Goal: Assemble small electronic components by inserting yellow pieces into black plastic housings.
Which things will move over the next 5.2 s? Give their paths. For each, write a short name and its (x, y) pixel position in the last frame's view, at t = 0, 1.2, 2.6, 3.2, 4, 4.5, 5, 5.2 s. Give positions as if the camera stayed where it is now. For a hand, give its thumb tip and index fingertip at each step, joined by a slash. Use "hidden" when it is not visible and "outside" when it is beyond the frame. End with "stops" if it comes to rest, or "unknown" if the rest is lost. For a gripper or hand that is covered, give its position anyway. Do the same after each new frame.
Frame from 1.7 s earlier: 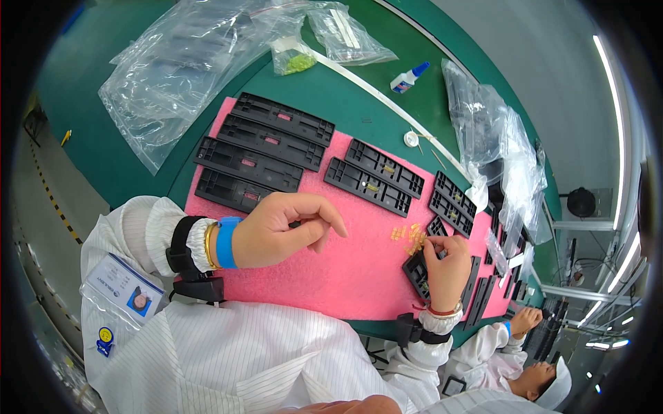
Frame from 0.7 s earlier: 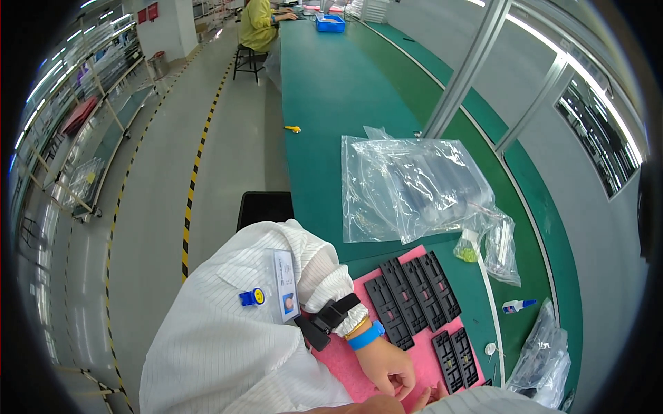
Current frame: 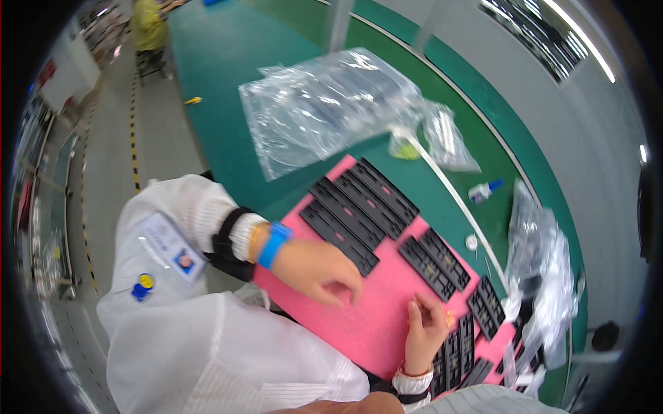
black plastic housing: (340, 237) (376, 319) (378, 317) (382, 317) (384, 315) (386, 313) (385, 304) (383, 304)
small yellow piece: hidden (425, 304) (455, 313) (406, 311) (396, 308) (401, 308) (401, 309) (378, 315)
left hand: (337, 310)/(350, 306) (347, 317)/(354, 311) (350, 321)/(361, 313) (347, 316)/(364, 312) (344, 319)/(367, 310) (347, 320)/(370, 311) (353, 321)/(391, 302) (357, 320)/(396, 301)
right hand: (413, 306)/(417, 298) (420, 309)/(426, 302) (456, 320)/(458, 304) (404, 316)/(405, 302) (396, 317)/(401, 307) (399, 320)/(407, 309) (400, 319)/(411, 311) (380, 326)/(392, 317)

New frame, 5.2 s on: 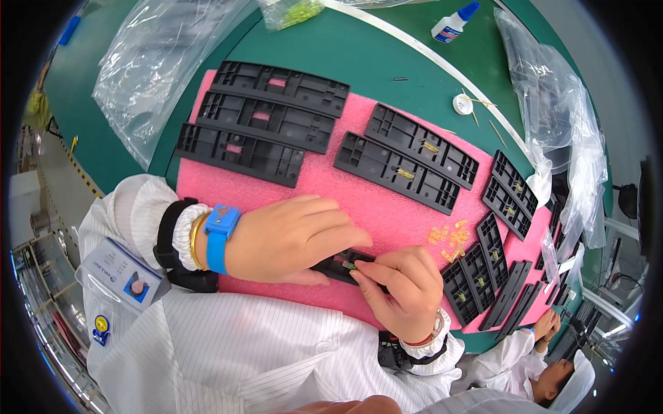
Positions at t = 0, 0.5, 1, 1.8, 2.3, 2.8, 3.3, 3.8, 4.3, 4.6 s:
left hand: (324, 282)/(364, 243) (325, 277)/(349, 238) (327, 282)/(346, 247) (333, 282)/(342, 250) (331, 281)/(343, 248) (333, 281)/(344, 248) (335, 281)/(346, 251) (334, 276)/(339, 261) (330, 268)/(337, 259) (332, 269)/(339, 258)

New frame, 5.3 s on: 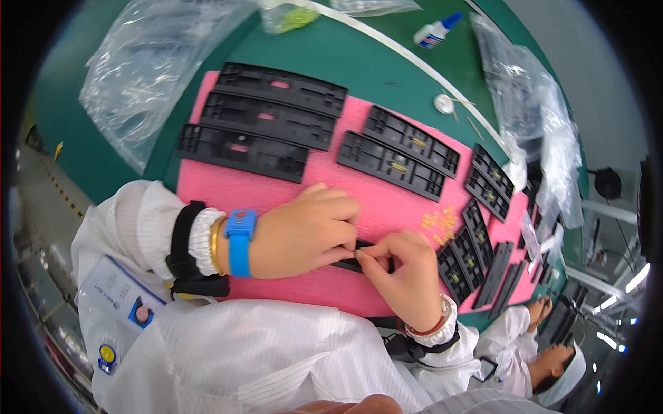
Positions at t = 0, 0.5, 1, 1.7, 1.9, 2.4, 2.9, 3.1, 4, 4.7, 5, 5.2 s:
black plastic housing: (352, 260) (341, 250) (338, 249) (347, 258) (349, 260) (349, 260) (349, 258) (349, 259) (348, 257) (345, 253) (350, 259) (350, 260)
left hand: (340, 261)/(342, 251) (332, 257)/(335, 247) (320, 257)/(336, 250) (336, 259)/(336, 250) (340, 263)/(342, 252) (336, 257)/(338, 249) (337, 257)/(340, 248) (340, 257)/(343, 248) (338, 261)/(336, 252) (331, 257)/(336, 250) (334, 265)/(338, 255) (335, 265)/(333, 255)
right hand: (361, 258)/(370, 259) (352, 254)/(359, 252) (344, 256)/(351, 258) (357, 260)/(362, 261) (359, 260)/(363, 261) (359, 259)/(364, 260) (357, 263)/(358, 264) (357, 264)/(355, 264) (358, 253)/(361, 257) (350, 256)/(356, 256) (356, 260)/(363, 261) (359, 260)/(366, 260)

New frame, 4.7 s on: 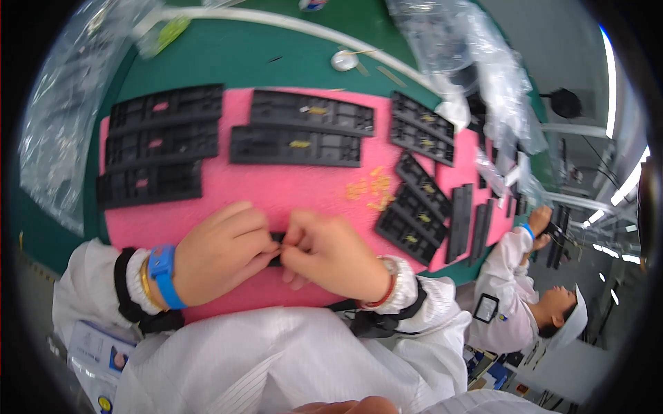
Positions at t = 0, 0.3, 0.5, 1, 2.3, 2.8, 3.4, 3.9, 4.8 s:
black plastic housing: (277, 252) (284, 257) stops
left hand: (265, 260)/(265, 252) (271, 266)/(270, 256) stops
right hand: (284, 253)/(291, 251) (293, 254)/(300, 254) (297, 254)/(304, 252) (296, 254)/(303, 252) (297, 256)/(306, 253) (294, 256)/(303, 254) (295, 257)/(304, 255) (300, 254)/(309, 250) (295, 250)/(302, 249)

